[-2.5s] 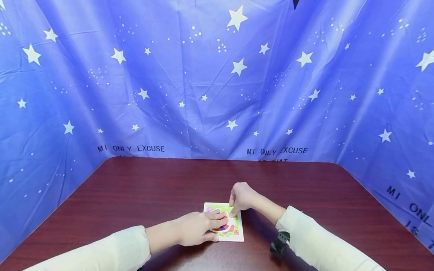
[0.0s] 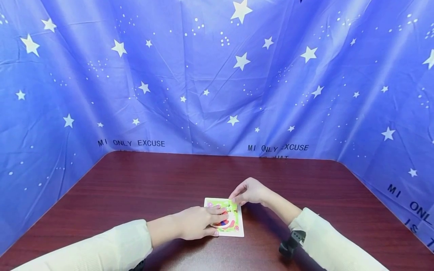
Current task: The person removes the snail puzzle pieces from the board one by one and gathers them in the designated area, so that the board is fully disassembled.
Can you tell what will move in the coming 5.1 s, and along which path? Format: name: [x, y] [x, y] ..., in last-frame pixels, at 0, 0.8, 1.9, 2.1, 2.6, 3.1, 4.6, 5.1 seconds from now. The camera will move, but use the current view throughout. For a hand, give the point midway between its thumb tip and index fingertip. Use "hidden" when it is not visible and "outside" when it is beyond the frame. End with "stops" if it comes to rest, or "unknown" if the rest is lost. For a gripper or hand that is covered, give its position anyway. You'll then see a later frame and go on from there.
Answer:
yellow-green corner puzzle piece: [233, 204] [248, 203] [278, 199] [282, 198] stops
right hand: [234, 203] [252, 200] [282, 198] [286, 197] [288, 196] [275, 193] [230, 208] [231, 209]

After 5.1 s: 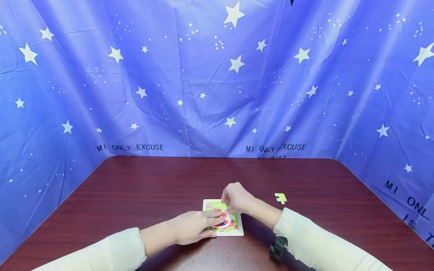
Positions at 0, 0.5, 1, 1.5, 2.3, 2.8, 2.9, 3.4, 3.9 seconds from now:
yellow-green edge puzzle piece: [221, 206] [221, 206] [220, 205] [220, 205] [220, 205] [219, 204] [219, 204] [221, 200] [230, 203]
right hand: [229, 209] [229, 209] [229, 209] [229, 210] [228, 208] [225, 205] [225, 206] [227, 201] [235, 203]

